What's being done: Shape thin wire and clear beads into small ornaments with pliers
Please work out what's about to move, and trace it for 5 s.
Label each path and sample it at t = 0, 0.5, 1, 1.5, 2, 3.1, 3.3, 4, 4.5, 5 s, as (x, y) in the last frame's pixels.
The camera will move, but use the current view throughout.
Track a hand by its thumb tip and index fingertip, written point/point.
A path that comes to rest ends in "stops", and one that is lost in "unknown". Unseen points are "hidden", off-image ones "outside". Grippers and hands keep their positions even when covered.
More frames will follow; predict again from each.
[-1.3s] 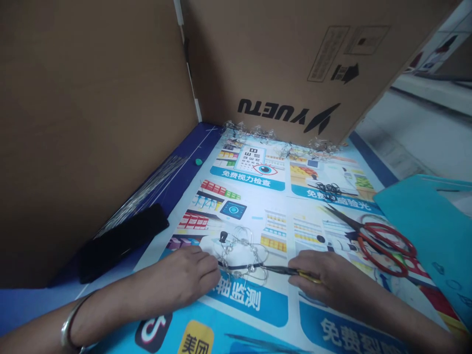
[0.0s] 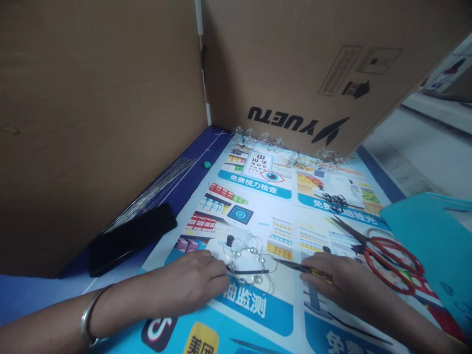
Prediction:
yellow-handled needle-nose pliers: (307, 269) (306, 274) (304, 274) (303, 287) (301, 278) (274, 250) (273, 249) (270, 252) (275, 254) (277, 252)
wire and clear bead ornament with a black strip: (249, 265) (248, 266) (249, 266) (249, 267) (248, 271) (246, 272) (246, 272) (248, 273) (255, 277) (258, 278)
right hand: (306, 273)/(300, 269) (306, 278)/(299, 273) (304, 279)/(298, 273) (307, 294)/(298, 284) (302, 285)/(294, 275) (278, 253)/(268, 247) (279, 252)/(268, 246) (288, 261)/(273, 253) (292, 260)/(277, 250) (292, 257)/(277, 248)

